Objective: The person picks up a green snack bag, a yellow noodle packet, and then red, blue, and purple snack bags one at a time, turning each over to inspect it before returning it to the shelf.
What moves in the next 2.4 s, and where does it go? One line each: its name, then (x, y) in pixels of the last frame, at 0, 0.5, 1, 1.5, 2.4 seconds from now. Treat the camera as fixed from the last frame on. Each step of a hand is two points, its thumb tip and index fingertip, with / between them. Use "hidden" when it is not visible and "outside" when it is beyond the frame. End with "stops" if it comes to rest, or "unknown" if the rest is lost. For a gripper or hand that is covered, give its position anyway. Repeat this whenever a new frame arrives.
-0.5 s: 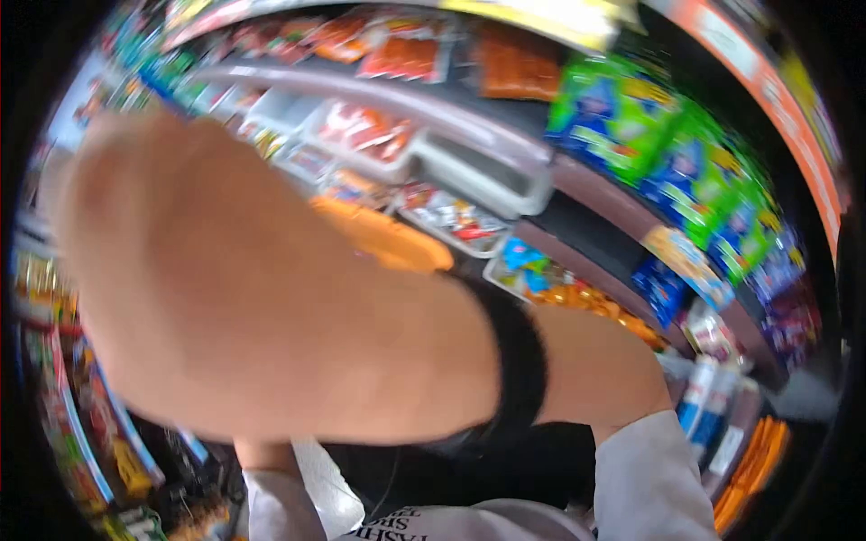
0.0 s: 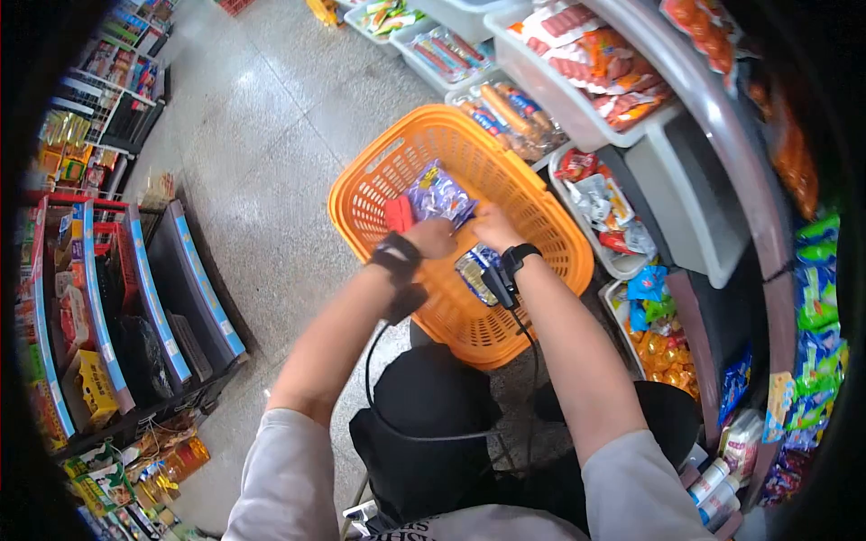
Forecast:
purple snack bag with cartoon characters: (440, 196) (441, 196) (552, 145) (690, 215) (697, 259)
left hand: (456, 243)/(449, 236) (455, 281)/(444, 282) (480, 202)/(458, 201) (675, 268)/(660, 191) (681, 335)/(682, 253)
right hand: (469, 221)/(476, 209) (453, 201)/(458, 198) (593, 175)/(594, 158) (756, 315)/(751, 274) (686, 344)/(714, 269)

